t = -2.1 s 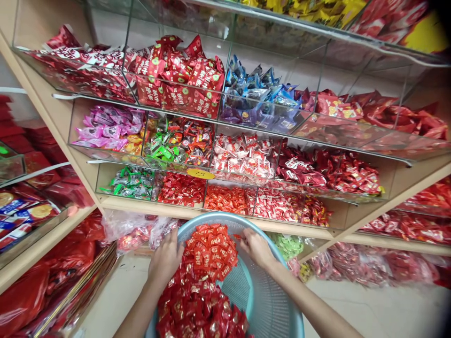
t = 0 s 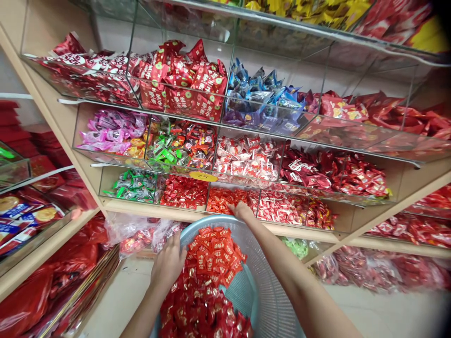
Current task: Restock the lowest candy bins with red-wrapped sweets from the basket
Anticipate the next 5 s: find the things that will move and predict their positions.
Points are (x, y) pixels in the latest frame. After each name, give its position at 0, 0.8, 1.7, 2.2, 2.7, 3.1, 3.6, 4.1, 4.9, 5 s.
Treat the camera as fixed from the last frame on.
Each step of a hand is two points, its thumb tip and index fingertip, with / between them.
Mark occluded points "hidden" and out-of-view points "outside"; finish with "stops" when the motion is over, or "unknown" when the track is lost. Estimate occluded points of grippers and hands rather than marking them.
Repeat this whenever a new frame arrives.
handful of orange-red wrapped sweets: hidden hidden (232, 203) (233, 203) (232, 206) (233, 207) (242, 209) (251, 254) (243, 242) (243, 242)
right hand: (228, 206)/(238, 205) (227, 211)/(231, 202) (230, 207)/(230, 203) (231, 207)/(231, 206) (228, 213)/(231, 210) (228, 215)/(231, 213) (236, 217)/(240, 216) (255, 262)/(252, 261) (246, 248)/(240, 243) (246, 249)/(241, 247)

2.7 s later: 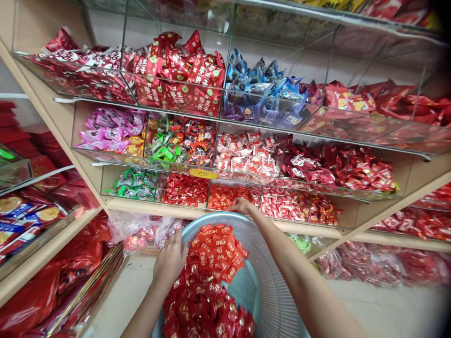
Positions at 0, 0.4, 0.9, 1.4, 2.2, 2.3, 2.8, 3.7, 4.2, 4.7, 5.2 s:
handful of orange-red wrapped sweets: (233, 203) (234, 204) (243, 206) (252, 250) (244, 238) (245, 238) (242, 237) stops
right hand: (229, 210)/(232, 207) (229, 212)/(233, 210) (237, 214)/(241, 213) (256, 258)/(254, 257) (247, 244)/(241, 240) (248, 245)/(243, 243) (242, 244)/(240, 246) (248, 237)/(247, 234) (249, 234)/(246, 232) unknown

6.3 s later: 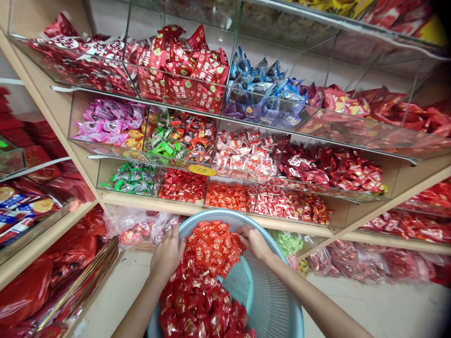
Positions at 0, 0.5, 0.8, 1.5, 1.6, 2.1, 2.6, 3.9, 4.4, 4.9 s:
small bunch of orange-red wrapped sweets: hidden hidden hidden (238, 267) (238, 267) (237, 269) (236, 278) hidden hidden hidden
handful of orange-red wrapped sweets: hidden hidden hidden hidden hidden hidden hidden hidden (236, 209) (239, 231)
right hand: (239, 235)/(238, 236) (239, 231)/(229, 219) (237, 233)/(227, 221) (239, 235)/(234, 232) (238, 238)/(234, 237) (245, 269)/(241, 268) (244, 278)/(240, 272) (230, 203)/(231, 200) (233, 211)/(235, 209) (237, 231)/(240, 232)

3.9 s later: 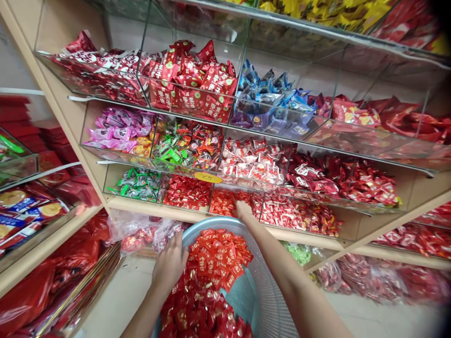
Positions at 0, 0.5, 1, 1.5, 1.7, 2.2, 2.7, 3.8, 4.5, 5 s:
handful of orange-red wrapped sweets: hidden (242, 217) (245, 241) (244, 251) (240, 247) (236, 246) (237, 243) (235, 246) hidden hidden
right hand: (235, 211)/(235, 207) (239, 220)/(241, 217) (243, 241)/(245, 242) (241, 251)/(246, 250) (237, 249)/(238, 245) (235, 249)/(232, 245) (236, 246)/(236, 243) (235, 249)/(233, 243) (225, 216)/(223, 207) (223, 215)/(225, 209)

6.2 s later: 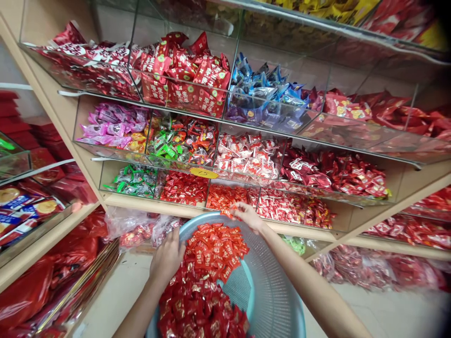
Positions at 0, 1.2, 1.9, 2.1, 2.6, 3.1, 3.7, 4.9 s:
handful of orange-red wrapped sweets: (230, 213) (237, 230) (232, 236) (232, 236) hidden hidden hidden hidden
right hand: (231, 212)/(231, 210) (236, 231)/(232, 225) (234, 238)/(231, 239) (234, 238)/(231, 241) (223, 206)/(223, 200) unknown

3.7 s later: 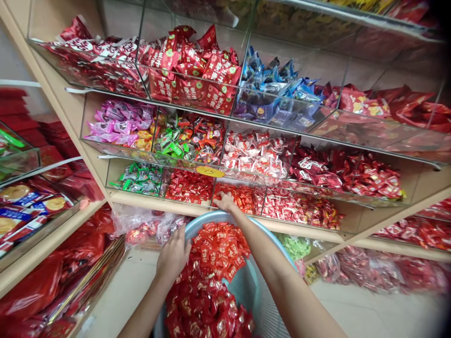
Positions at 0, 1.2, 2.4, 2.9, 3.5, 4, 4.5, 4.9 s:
handful of orange-red wrapped sweets: (217, 198) (224, 201) (216, 219) (199, 228) (222, 226) (213, 226) (196, 235) hidden
right hand: (213, 201)/(218, 195) (219, 196)/(223, 200) (220, 223)/(220, 226) (203, 237)/(204, 236) (227, 230)/(229, 234) (214, 226)/(218, 224) (194, 240)/(192, 238) (200, 230)/(197, 226)

